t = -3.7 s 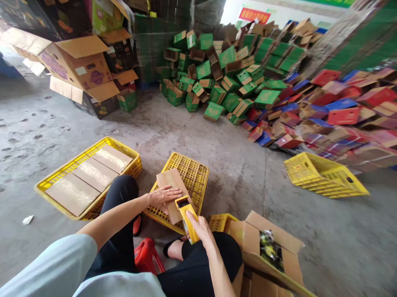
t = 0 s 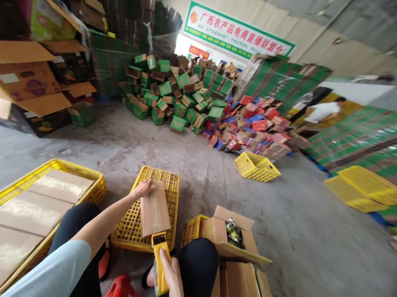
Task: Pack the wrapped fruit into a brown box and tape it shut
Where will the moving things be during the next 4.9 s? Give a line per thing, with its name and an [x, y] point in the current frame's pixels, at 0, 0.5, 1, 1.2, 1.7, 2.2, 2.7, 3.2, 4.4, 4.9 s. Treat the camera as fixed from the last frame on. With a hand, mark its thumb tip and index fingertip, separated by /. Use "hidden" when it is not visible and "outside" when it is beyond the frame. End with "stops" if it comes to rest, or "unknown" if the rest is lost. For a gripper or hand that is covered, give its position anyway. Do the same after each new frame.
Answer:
small brown cardboard box: [154, 210] [154, 219] [161, 234] [155, 230] [148, 228] [151, 217] [153, 215] [156, 217] [153, 215] [152, 238]
yellow tape dispenser: hidden hidden [180, 262] [174, 250] [169, 235] [170, 238] [170, 240] [174, 254] [169, 254] [165, 249]
left hand: [154, 187]/[153, 182] [147, 186]/[143, 193] [144, 205]/[146, 208] [150, 206]/[157, 198] [153, 235]/[161, 198] [152, 231]/[162, 196] [153, 245]/[167, 208] [153, 246]/[167, 212] [154, 196]/[148, 197] [145, 200]/[142, 212]

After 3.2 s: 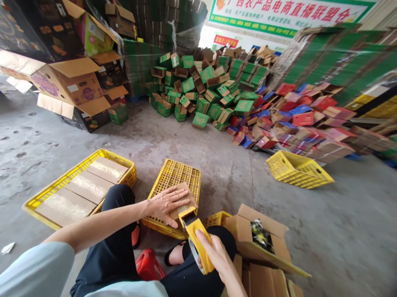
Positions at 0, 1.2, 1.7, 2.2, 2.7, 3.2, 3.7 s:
small brown cardboard box: [180, 205] [177, 204] [176, 223] [170, 231] [169, 233] [170, 232] [170, 226]
yellow tape dispenser: [197, 239] [192, 240] [188, 234] [170, 217] [168, 223] hidden hidden
left hand: [177, 229]/[190, 202] [178, 186]/[173, 187] [170, 188]/[167, 200] [161, 192]/[166, 192] [158, 208]/[164, 198] [161, 220]/[166, 200] [162, 227]/[171, 203]
right hand: [196, 228]/[196, 243] [190, 231]/[189, 244] [182, 224]/[185, 236] [165, 206]/[167, 218] [165, 214]/[166, 226] unknown

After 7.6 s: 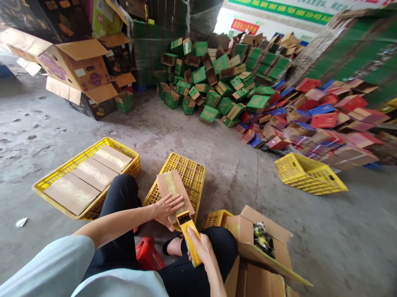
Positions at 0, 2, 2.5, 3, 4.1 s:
small brown cardboard box: [174, 196] [177, 194] [178, 196] [178, 209] [176, 207]
yellow tape dispenser: [190, 238] [203, 202] [192, 184] stops
left hand: [174, 229]/[184, 204] [176, 233]/[188, 210] [173, 179]/[173, 171] [156, 204]/[156, 195] [170, 213]/[171, 200]
right hand: [189, 224]/[187, 241] [197, 204]/[198, 207] [191, 219]/[190, 217] [200, 208]/[201, 208] [177, 215]/[184, 206]

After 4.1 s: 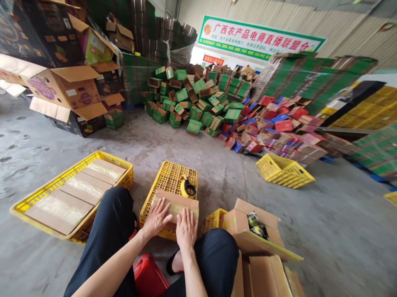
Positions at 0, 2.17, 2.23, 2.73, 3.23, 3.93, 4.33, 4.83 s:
left hand: [170, 215]/[170, 204] [155, 201]/[156, 196] [154, 201]/[155, 196] unknown
right hand: [178, 216]/[183, 208] [197, 211]/[198, 210] [194, 213]/[199, 211] [170, 218]/[175, 209] [152, 209]/[151, 197] [190, 214]/[195, 209] [197, 213]/[197, 212] [192, 213]/[196, 212]

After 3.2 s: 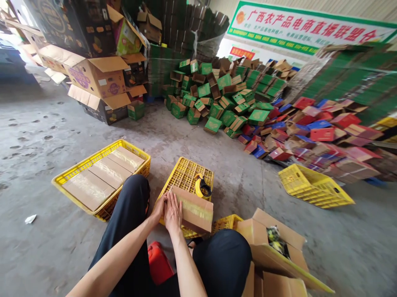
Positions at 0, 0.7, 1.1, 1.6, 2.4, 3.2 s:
small brown cardboard box: [189, 210] [188, 211] [187, 211] [185, 210] [188, 212] [201, 216]
left hand: [166, 195]/[171, 192] [176, 206]/[175, 196] [187, 219]/[187, 205] [198, 232]/[199, 216] [177, 208]/[177, 197] [184, 204]/[181, 198]
right hand: [168, 204]/[167, 192] [204, 216]/[210, 212] [212, 217]/[211, 215] [207, 215]/[210, 215] [213, 215]/[207, 216] [200, 219]/[215, 205]

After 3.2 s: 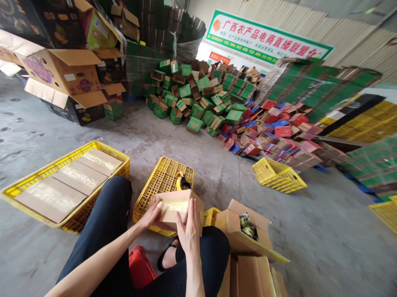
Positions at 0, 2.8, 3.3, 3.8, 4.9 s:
small brown cardboard box: [178, 210] [165, 205] [156, 207] [157, 206] [163, 212]
left hand: [162, 201]/[160, 196] [165, 219]/[167, 194] [153, 216]/[154, 192] [142, 208]/[137, 189] [154, 230]/[155, 206]
right hand: [176, 212]/[191, 198] [178, 197]/[173, 194] unknown

